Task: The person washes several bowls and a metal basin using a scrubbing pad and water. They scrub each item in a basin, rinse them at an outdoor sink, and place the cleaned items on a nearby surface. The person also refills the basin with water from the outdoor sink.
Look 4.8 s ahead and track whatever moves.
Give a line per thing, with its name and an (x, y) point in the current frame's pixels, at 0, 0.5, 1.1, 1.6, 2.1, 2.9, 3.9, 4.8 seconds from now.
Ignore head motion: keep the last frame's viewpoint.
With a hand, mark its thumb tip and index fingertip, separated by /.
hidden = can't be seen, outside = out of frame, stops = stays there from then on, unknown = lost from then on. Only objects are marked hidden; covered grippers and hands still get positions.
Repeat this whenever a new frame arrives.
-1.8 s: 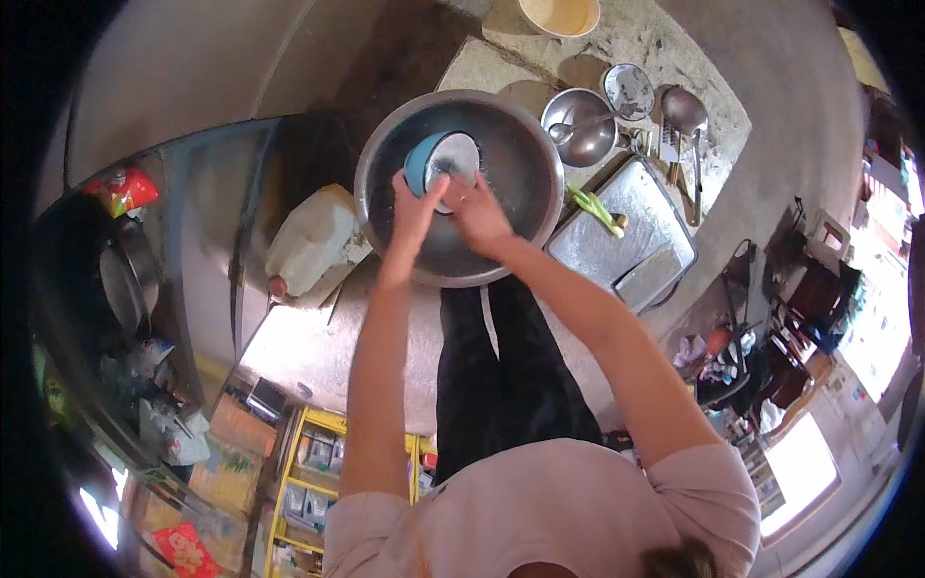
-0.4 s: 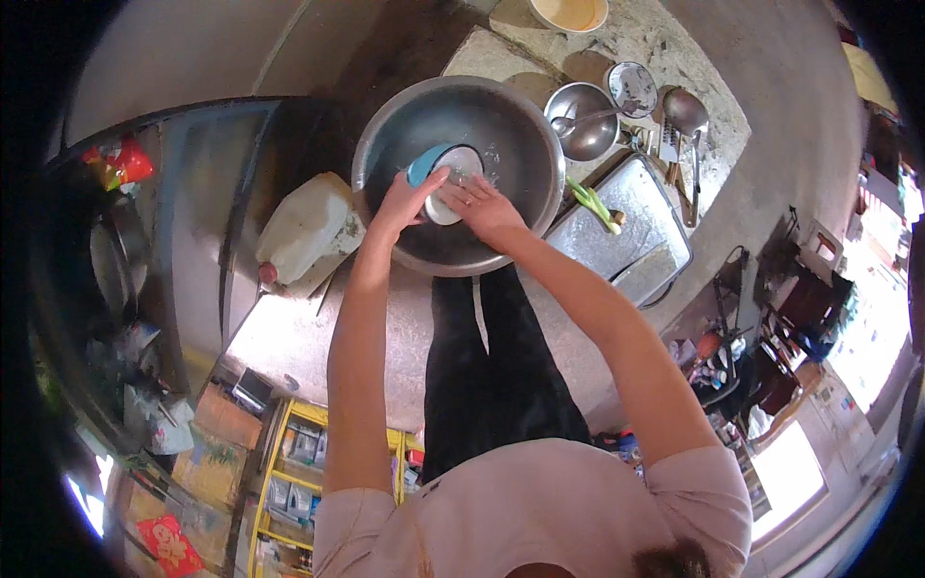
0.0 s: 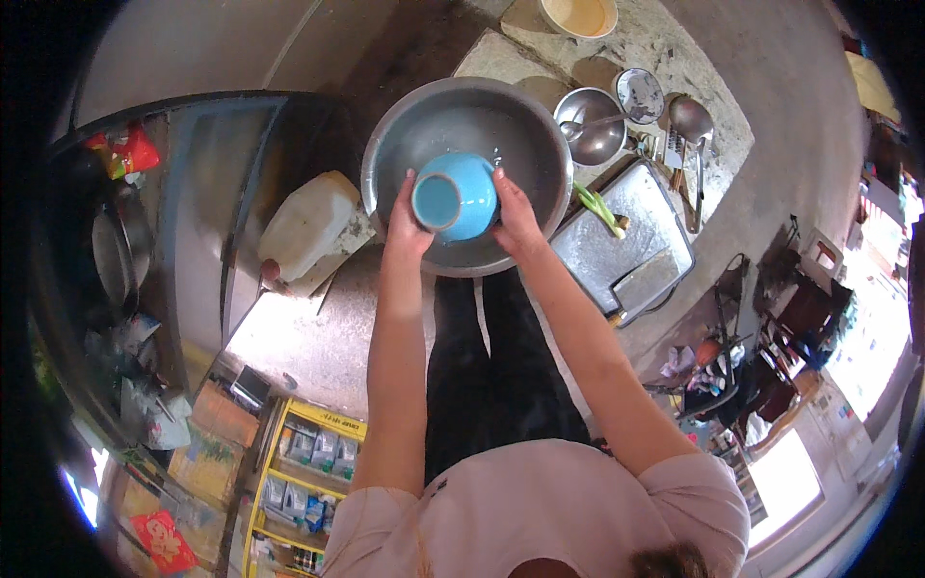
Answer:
blue enamel bowl with white interior: (455, 197) (437, 201) (466, 178) (451, 199) (460, 191) (429, 187) (439, 196) (428, 192)
steel wool scrubbing pad: hidden (476, 147) (451, 159) (496, 163) (476, 146) (471, 165) (474, 157) (491, 153)
left hand: (404, 175)/(429, 171) (417, 212)/(416, 201) (435, 205)/(439, 198) (421, 206)/(424, 207) (427, 199)/(427, 205) (425, 204)/(420, 185) (417, 204)/(422, 191) (407, 209)/(411, 194)
right hand: (496, 172)/(480, 176) (477, 185)/(471, 158) (456, 202)/(455, 172) (495, 159)/(499, 159) (487, 180)/(484, 153) (474, 181)/(471, 168) (481, 167)/(475, 157) (487, 178)/(484, 153)

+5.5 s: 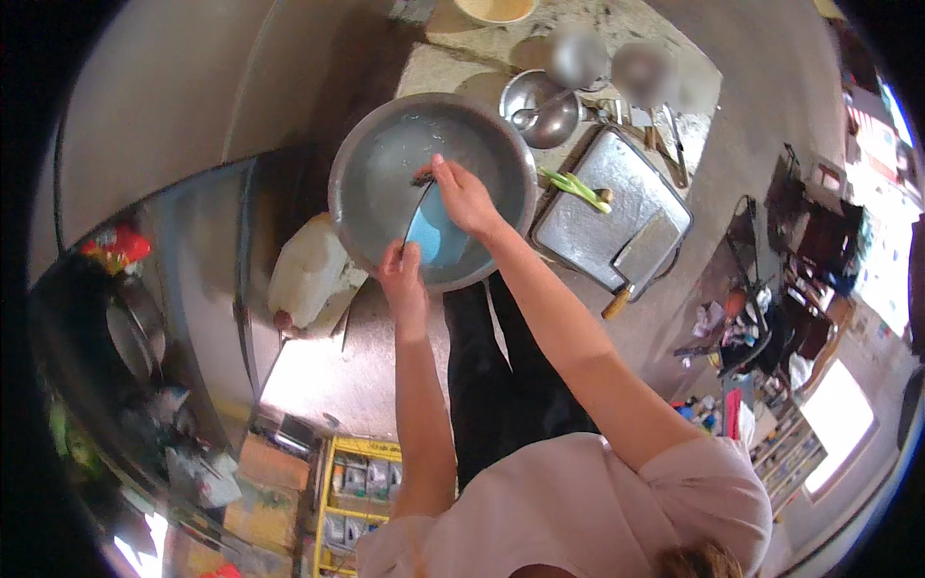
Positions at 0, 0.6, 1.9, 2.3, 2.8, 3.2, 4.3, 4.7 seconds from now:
blue enamel bowl with white interior: (437, 227) (438, 215) (411, 205) (416, 205) (423, 200) (426, 208) (629, 20) (624, 14)
small stainless steel bowl: (539, 108) (539, 108) (539, 108) (539, 108) (539, 108) (539, 108) (519, 116) (547, 124)
steel wool scrubbing pad: (423, 176) (467, 183) (417, 218) (417, 226) (409, 203) hidden hidden hidden
left hand: (411, 243)/(412, 244) (404, 218)/(403, 223) (393, 215)/(378, 203) (396, 204)/(390, 195) (403, 202)/(385, 190) (430, 246)/(398, 196) (497, 91)/(493, 80) (506, 101)/(499, 97)
right hand: (432, 173)/(422, 177) (468, 176)/(466, 182) (440, 242)/(427, 226) (448, 267)/(422, 230) (430, 260)/(403, 223) (459, 242)/(449, 204) (633, 51)/(625, 65) (635, 49)/(614, 50)

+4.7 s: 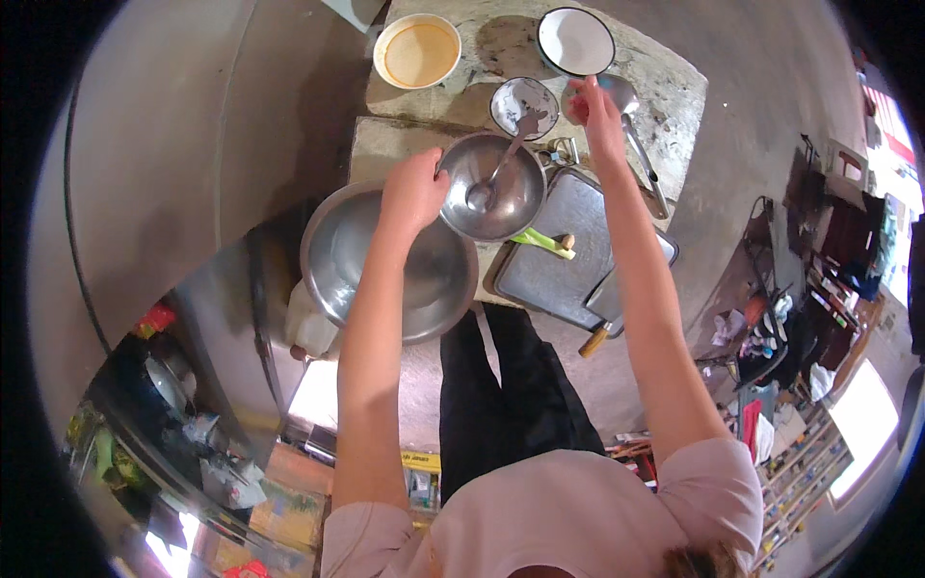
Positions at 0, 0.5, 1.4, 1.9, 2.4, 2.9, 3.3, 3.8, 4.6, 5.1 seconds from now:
small stainless steel bowl: (491, 186) (377, 264) (382, 263) (419, 260) (404, 256) (388, 255) (398, 241) (408, 242) (401, 250) (401, 249)
metal spoon: (499, 169) (418, 217) hidden hidden hidden hidden hidden hidden hidden hidden
steel wool scrubbing pad: hidden hidden (438, 251) (406, 246) (397, 274) (402, 256) (432, 251) (427, 242) (428, 239) (420, 262)
left hand: (442, 175)/(438, 168) (367, 291)/(360, 279) (387, 289)/(348, 279) (383, 270)/(391, 259) (372, 267)/(381, 255) (378, 271)/(354, 258) (391, 265)/(380, 264) (405, 270)/(399, 266) (400, 284)/(399, 273) (399, 286)/(371, 271)
right hand: (585, 84)/(566, 87) (454, 191)/(458, 192) (442, 263)/(439, 253) (406, 260)/(407, 241) (407, 269)/(397, 264) (419, 263)/(413, 257) (419, 255)/(430, 249) (414, 253)/(427, 244) (415, 243)/(431, 240) (417, 258)/(430, 250)

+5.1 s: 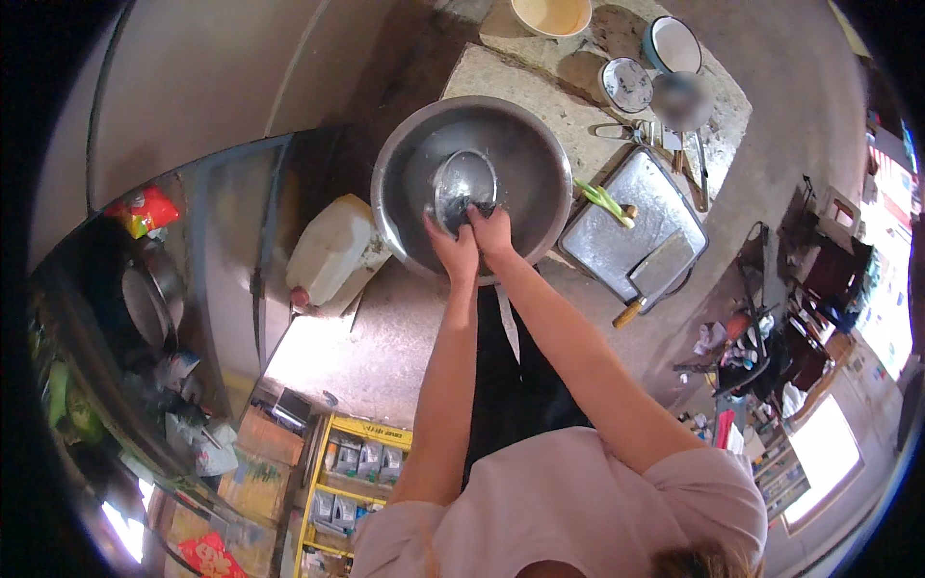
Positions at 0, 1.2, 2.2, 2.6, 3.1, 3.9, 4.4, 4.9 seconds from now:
small stainless steel bowl: (465, 189) (468, 201) (438, 202) (442, 201) (465, 202) (485, 211) (450, 215) (471, 203)
steel wool scrubbing pad: (474, 210) (490, 201) (498, 183) (472, 195) (448, 205) (469, 193) (488, 184) (454, 196)
left hand: (460, 226)/(428, 206) (456, 233)/(448, 218) (441, 230)/(408, 210) (442, 228)/(410, 208) (433, 199)/(427, 195) (480, 246)/(470, 217) (435, 235)/(430, 222) (461, 232)/(460, 216)
right hand: (474, 204)/(485, 200) (484, 195)/(498, 197) (500, 199)/(496, 189) (476, 211)/(486, 198) (447, 224)/(450, 213) (489, 201)/(488, 196) (498, 190)/(497, 173) (464, 230)/(460, 204)

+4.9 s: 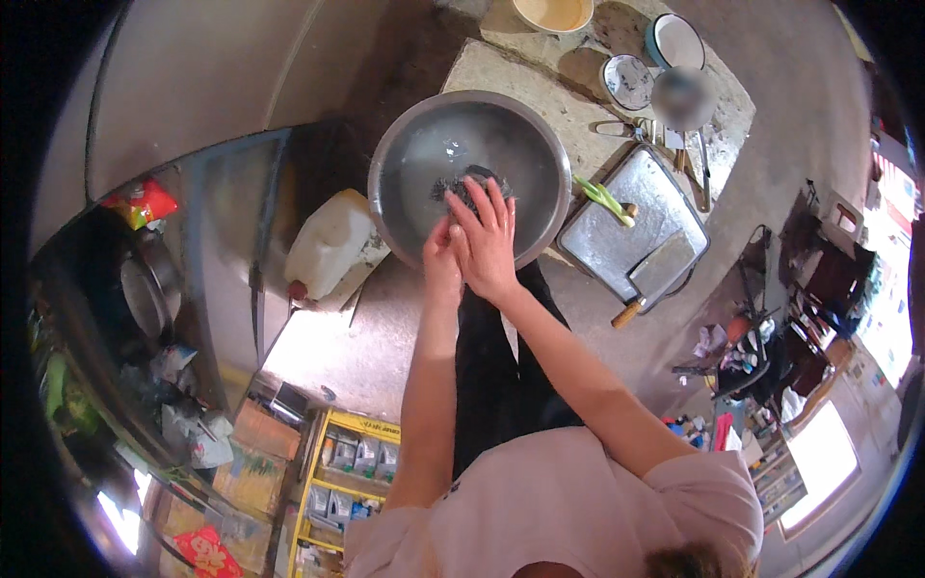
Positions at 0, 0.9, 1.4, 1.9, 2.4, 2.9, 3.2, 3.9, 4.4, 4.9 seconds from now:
small stainless steel bowl: (470, 197) (474, 203) (457, 214) (474, 207) (450, 211) (462, 218) (444, 216) (458, 213) (468, 201) (460, 216)
steel wool scrubbing pad: (451, 189) (456, 206) (507, 176) (473, 219) (482, 179) (489, 181) (488, 180) (501, 183) (452, 205) (485, 190)
left hand: (459, 226)/(458, 210) (459, 230)/(460, 224) (435, 236)/(439, 231) (447, 228)/(459, 213) (430, 229)/(435, 221) (421, 237)/(433, 228) (419, 235)/(423, 225) (417, 237)/(430, 223) (432, 232)/(438, 221) (431, 231)/(430, 230)
right hand: (461, 224)/(457, 197) (471, 232)/(467, 207) (507, 183)/(499, 183) (484, 222)/(481, 199) (490, 190)/(487, 184) (503, 189)/(491, 182) (493, 183)/(487, 181) (504, 186)/(498, 184) (463, 219)/(457, 203) (488, 187)/(491, 184)

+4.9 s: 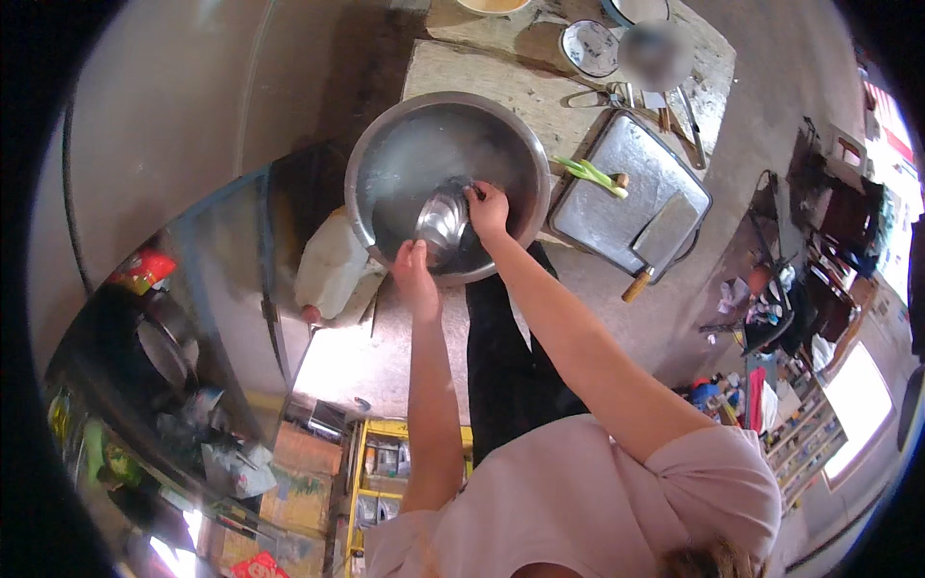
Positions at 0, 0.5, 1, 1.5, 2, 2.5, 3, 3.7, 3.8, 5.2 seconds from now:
small stainless steel bowl: (442, 221) (456, 225) (448, 206) (640, 0) outside outside outside hidden hidden hidden
steel wool scrubbing pad: (465, 188) (461, 182) hidden hidden hidden hidden hidden (420, 349) (420, 349) hidden
yellowish bowl with white rim: (493, 3) (493, 3) (493, 3) (493, 3) (493, 3) outside (453, 122) (389, 429) (387, 439) (233, 488)
left hand: (416, 242)/(416, 240) (434, 244)/(432, 245) (404, 241)/(423, 218) (643, 47)/(640, 37) outside (466, 20)/(458, 10) (419, 166)/(416, 137) (388, 451)/(384, 429) (389, 461)/(384, 440) (329, 512)/(327, 508)
right hand: (467, 184)/(471, 180) (470, 192)/(456, 188) (490, 199)/(470, 199) (458, 210)/(446, 214) (462, 215)/(447, 212) (472, 224)/(478, 203) (516, 208)/(518, 202) (405, 425)/(388, 392) (404, 434)/(388, 403) (235, 490)/(232, 479)

